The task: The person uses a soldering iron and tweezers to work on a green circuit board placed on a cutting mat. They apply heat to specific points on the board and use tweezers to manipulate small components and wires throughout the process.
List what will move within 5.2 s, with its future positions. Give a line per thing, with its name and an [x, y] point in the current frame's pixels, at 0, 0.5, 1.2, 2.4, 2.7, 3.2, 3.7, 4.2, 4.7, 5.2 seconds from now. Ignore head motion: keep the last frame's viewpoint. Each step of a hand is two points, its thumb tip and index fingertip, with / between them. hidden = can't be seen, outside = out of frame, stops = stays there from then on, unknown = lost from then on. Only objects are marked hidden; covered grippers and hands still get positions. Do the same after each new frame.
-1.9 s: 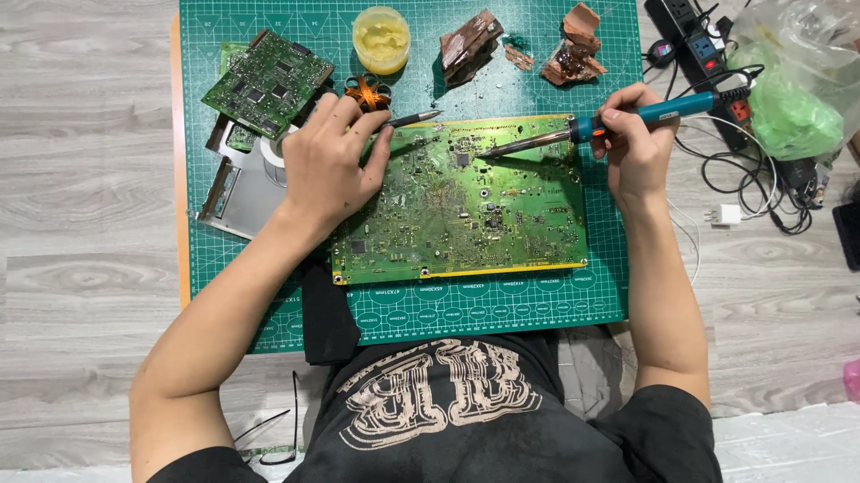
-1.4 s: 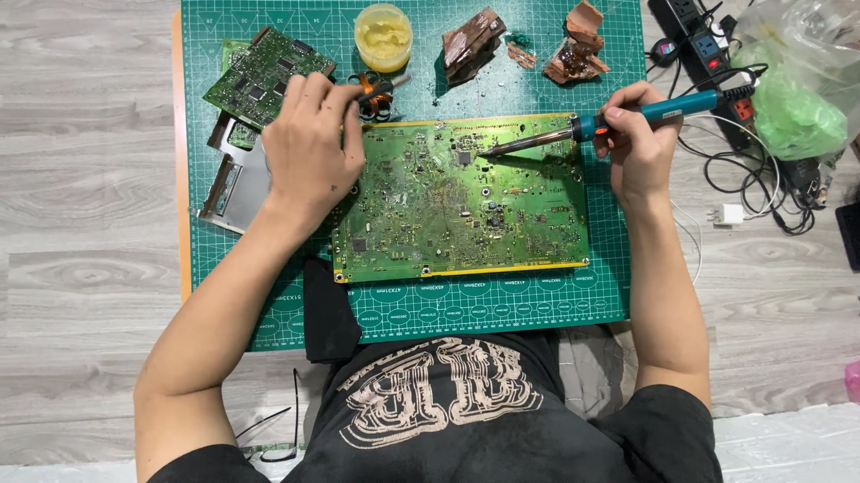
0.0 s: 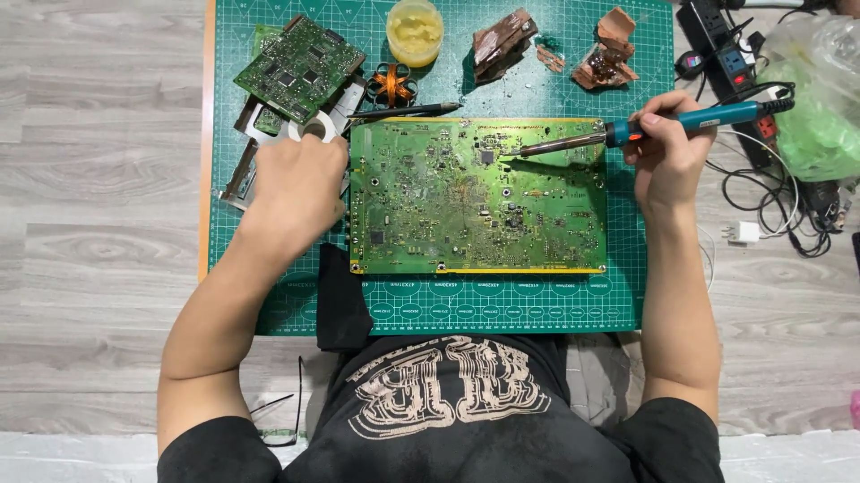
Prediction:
teal soldering iron: [629, 131] [631, 128] [633, 130] [581, 147] [574, 147] [565, 142] stops
silver curved tweezers: hidden [364, 117] [346, 59] [407, 128] [409, 129] [410, 130] [412, 129] [403, 122] [392, 111] [389, 106]
left hand: [316, 188]/[325, 170] [341, 140]/[349, 97] [338, 56]/[352, 54] [418, 134]/[406, 122] [416, 132]/[404, 123] [414, 132]/[405, 124] [411, 133]/[405, 126] [405, 122]/[400, 115] [393, 115]/[384, 106] [385, 104]/[378, 97]
right hand: [647, 116]/[647, 117] [651, 112]/[649, 114] [654, 115]/[652, 113] [608, 137]/[593, 133] [597, 139]/[584, 135] [584, 142]/[575, 128] [583, 142]/[570, 128] [581, 144]/[571, 131] [581, 143]/[573, 131] [588, 141]/[579, 129]

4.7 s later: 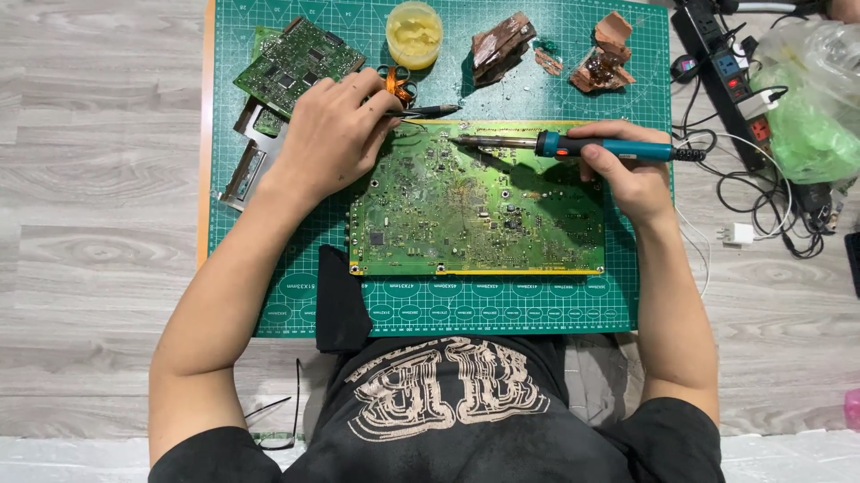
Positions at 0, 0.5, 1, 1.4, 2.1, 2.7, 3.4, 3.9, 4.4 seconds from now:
teal soldering iron: [564, 145] [569, 144] [566, 146] [578, 143] [648, 124] [635, 123] [651, 123] [671, 123] [667, 124]
silver curved tweezers: [394, 114] [391, 109] [364, 81] [370, 88] [387, 98] stops
left hand: [394, 118]/[386, 109] [387, 107]/[380, 100] [361, 83]/[353, 82] [372, 91]/[363, 86] [392, 100]/[379, 96] [395, 103]/[382, 98] [395, 104]/[380, 99] [399, 101]/[387, 102] [399, 99]/[387, 96]
right hand: [581, 146]/[573, 134] [588, 144]/[579, 133] [587, 145]/[577, 134] [605, 136]/[593, 131] [701, 97]/[671, 118] [681, 94]/[654, 114] [703, 99]/[682, 111] [730, 98]/[698, 117] [718, 92]/[699, 111]

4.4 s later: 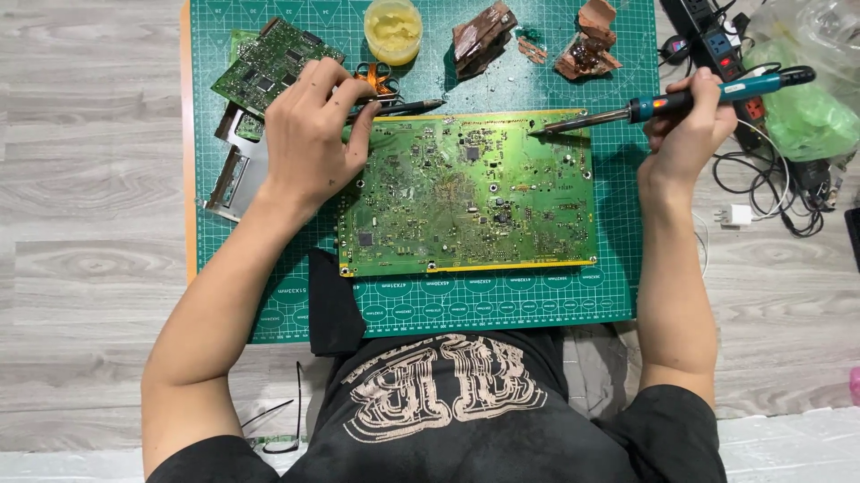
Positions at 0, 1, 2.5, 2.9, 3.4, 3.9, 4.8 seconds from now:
silver curved tweezers: [368, 101] [431, 123] [521, 103] [522, 103] [520, 108] [519, 103] [514, 104]
left hand: [377, 97]/[364, 94] [435, 127]/[431, 113] [518, 90]/[526, 102] [520, 93]/[524, 102] [524, 94]/[522, 106] [525, 84]/[518, 98] [514, 90]/[519, 104]
right hand: [703, 73]/[685, 94] [693, 76]/[668, 99] stops

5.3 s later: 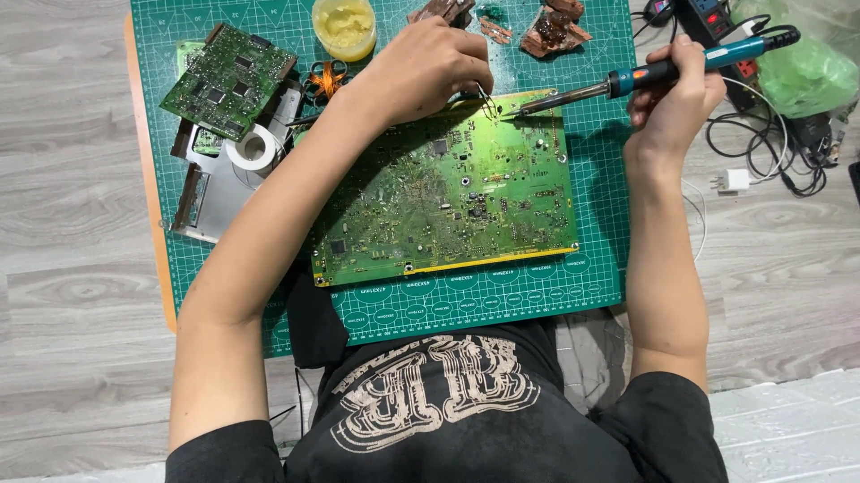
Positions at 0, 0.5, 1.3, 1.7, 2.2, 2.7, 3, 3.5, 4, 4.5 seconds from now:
silver curved tweezers: [480, 91] [473, 90] [423, 193] [427, 191] [428, 187] [429, 186] [429, 186] [425, 178] [445, 113] [473, 97]
left hand: [473, 68]/[483, 87] [472, 80]/[479, 87] [402, 180]/[423, 177] [407, 179]/[426, 183] [409, 173]/[427, 175] [407, 172]/[427, 173] [407, 170]/[426, 174] [409, 166]/[422, 168] [427, 92]/[449, 101] [464, 84]/[479, 93]

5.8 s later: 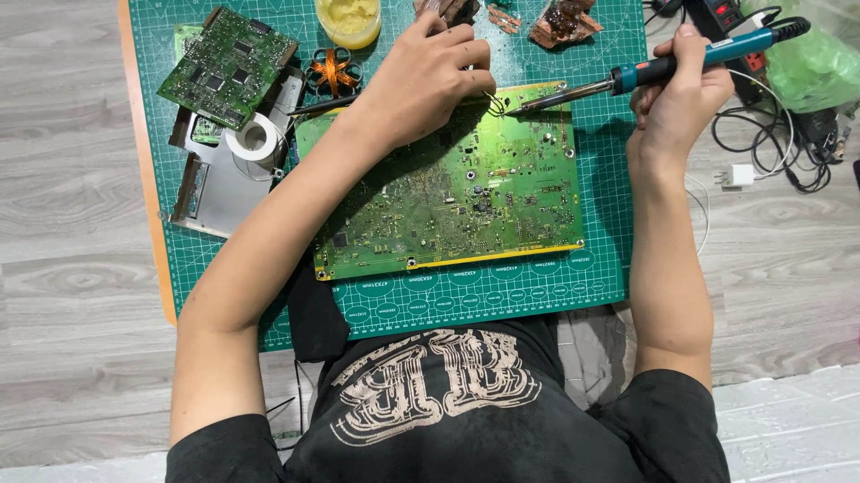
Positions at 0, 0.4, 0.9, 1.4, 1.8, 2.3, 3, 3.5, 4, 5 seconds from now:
silver curved tweezers: [484, 93] [484, 96] [483, 95] [482, 95] [471, 92] [471, 93] [473, 93] [475, 97] [474, 96] [457, 93]
left hand: [472, 69]/[483, 87] [467, 72]/[477, 93] [480, 84]/[481, 92] [483, 87]/[483, 90] [476, 95]/[473, 87] [475, 94]/[473, 87] [480, 96]/[480, 84] [480, 96]/[483, 90] [476, 94]/[479, 90] [472, 104]/[480, 102]

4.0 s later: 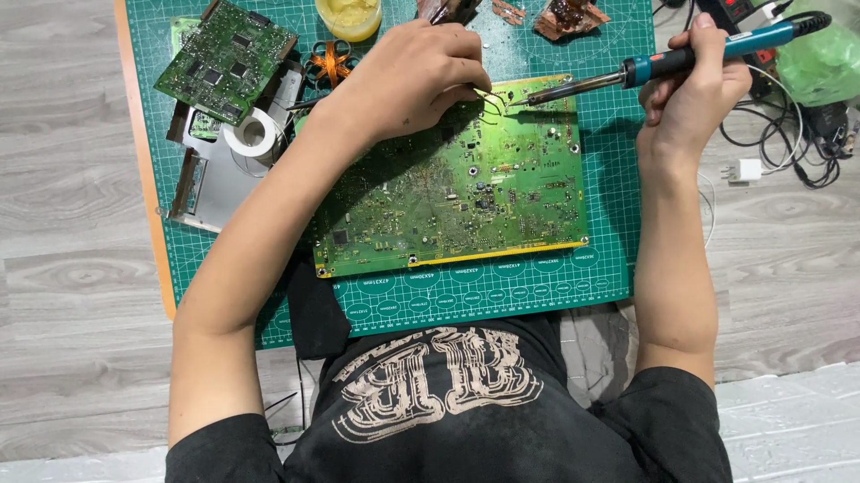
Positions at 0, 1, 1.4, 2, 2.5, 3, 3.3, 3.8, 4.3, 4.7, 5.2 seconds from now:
silver curved tweezers: [477, 90] [459, 87] [471, 96] [468, 89] stops
left hand: [478, 87]/[482, 83] [475, 98]/[483, 96] [485, 107]/[494, 105] [470, 93]/[479, 92] [474, 87]/[477, 80] stops

